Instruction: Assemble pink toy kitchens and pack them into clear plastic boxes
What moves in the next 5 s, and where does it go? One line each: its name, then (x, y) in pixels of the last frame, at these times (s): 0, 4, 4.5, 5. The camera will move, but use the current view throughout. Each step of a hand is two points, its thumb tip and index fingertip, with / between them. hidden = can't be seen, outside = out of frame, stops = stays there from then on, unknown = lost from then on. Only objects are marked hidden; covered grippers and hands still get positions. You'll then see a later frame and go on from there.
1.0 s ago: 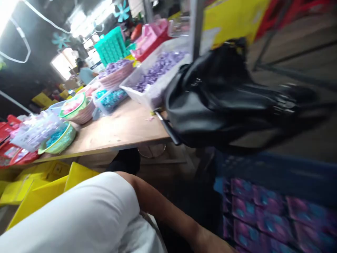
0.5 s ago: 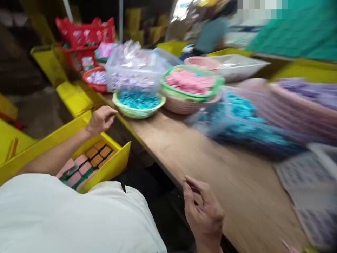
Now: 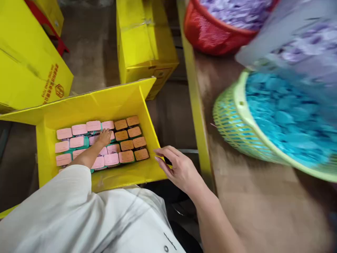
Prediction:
pink and teal toy bus: hidden (160, 168) outside hidden
right hand: (157, 154)/(152, 153) (155, 196)/(191, 157) outside unknown

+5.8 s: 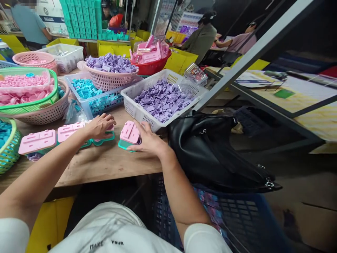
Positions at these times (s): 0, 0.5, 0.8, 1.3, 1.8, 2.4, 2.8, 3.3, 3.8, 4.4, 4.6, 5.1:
pink and teal toy bus: (130, 135) (122, 128) (126, 130) stops
handful of purple plastic pieces: hidden hidden hidden hidden hidden (147, 81) (145, 87) (142, 84) (142, 78) (123, 113) (124, 145) (122, 143)
left hand: (112, 135)/(115, 125) (113, 135)/(118, 119) (126, 117)/(127, 107) (140, 89)/(143, 88) (151, 93)/(149, 93) (152, 71)/(153, 76) (149, 83)/(148, 83) (147, 75)/(152, 82) (144, 65)/(149, 73) (137, 119)/(127, 117) (131, 149)/(133, 139) (130, 145)/(132, 130)
right hand: (128, 147)/(131, 120) (115, 128)/(128, 110) (152, 103)/(149, 99) (150, 93)/(146, 89) unknown

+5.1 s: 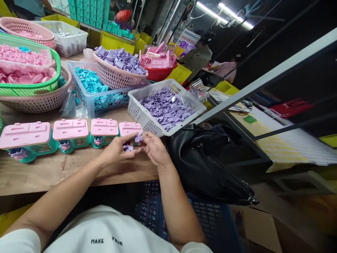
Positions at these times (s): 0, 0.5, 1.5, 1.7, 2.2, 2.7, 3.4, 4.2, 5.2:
handful of purple plastic pieces: (128, 147) (130, 151) (122, 141) (119, 143) (109, 150) (100, 140) (95, 143) (74, 161) (55, 132)
small purple plastic piece: (139, 138) (141, 125) (137, 125) stops
small purple plastic piece: hidden hidden hidden hidden (114, 137) (112, 123) (111, 122) (106, 126) (106, 126)
small purple plastic piece: hidden hidden hidden hidden hidden hidden hidden (77, 148) (71, 126)
left hand: (138, 151)/(139, 134) (129, 147)/(135, 136) (134, 137)/(130, 143) (120, 124)/(123, 140) (113, 135)/(114, 141) (109, 134)/(109, 128) (91, 125)/(105, 132) (76, 143)/(81, 141) (67, 124)/(66, 127)
right hand: (141, 135)/(140, 137) (138, 120)/(138, 123) (135, 120)/(133, 123) (130, 134)/(127, 123) (111, 143)/(112, 134) (113, 125)/(111, 125) (112, 122)/(108, 125) (74, 138)/(79, 144) (78, 112)/(66, 118)

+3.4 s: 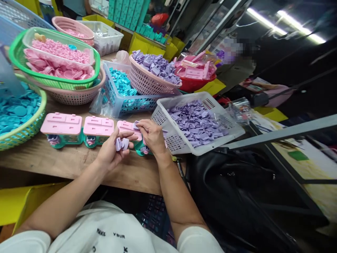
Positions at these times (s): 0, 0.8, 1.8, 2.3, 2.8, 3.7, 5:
handful of purple plastic pieces: (122, 144) (102, 158) (90, 126) (82, 116) hidden hidden hidden
small purple plastic piece: hidden (110, 146) (108, 123) (101, 104) (105, 119) hidden (106, 122)
small purple plastic piece: hidden hidden hidden hidden hidden (80, 120) (70, 123)
left hand: (121, 125)/(132, 135) (110, 142)/(111, 140) (103, 121)/(101, 124) (103, 105)/(99, 111) (104, 126)/(101, 124) (65, 92)/(92, 113) (66, 125)/(64, 124)
right hand: (139, 126)/(134, 127) (107, 136)/(108, 142) (112, 111)/(98, 114) (107, 102)/(95, 99) (100, 119)/(106, 123) (82, 129)/(81, 118) (70, 125)/(69, 125)

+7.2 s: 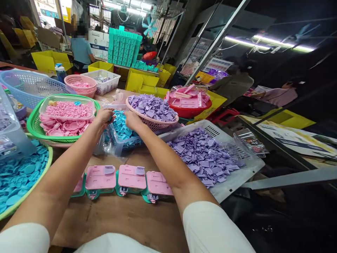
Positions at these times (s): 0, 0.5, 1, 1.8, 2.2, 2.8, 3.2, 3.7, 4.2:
handful of blue plastic pieces: hidden (115, 114) (114, 116) (84, 129) (96, 166) (118, 235) (130, 228) (127, 233) (123, 230)
small blue plastic piece: hidden hidden hidden hidden hidden (151, 210) (149, 222) (158, 224) (164, 202)
right hand: (126, 119)/(121, 117) (120, 113)/(116, 109) (122, 113)/(122, 113) (129, 128)/(128, 124) (129, 134)/(130, 131) (152, 208)/(149, 196) (153, 230)/(150, 214) (155, 232)/(152, 223) (161, 207)/(157, 199)

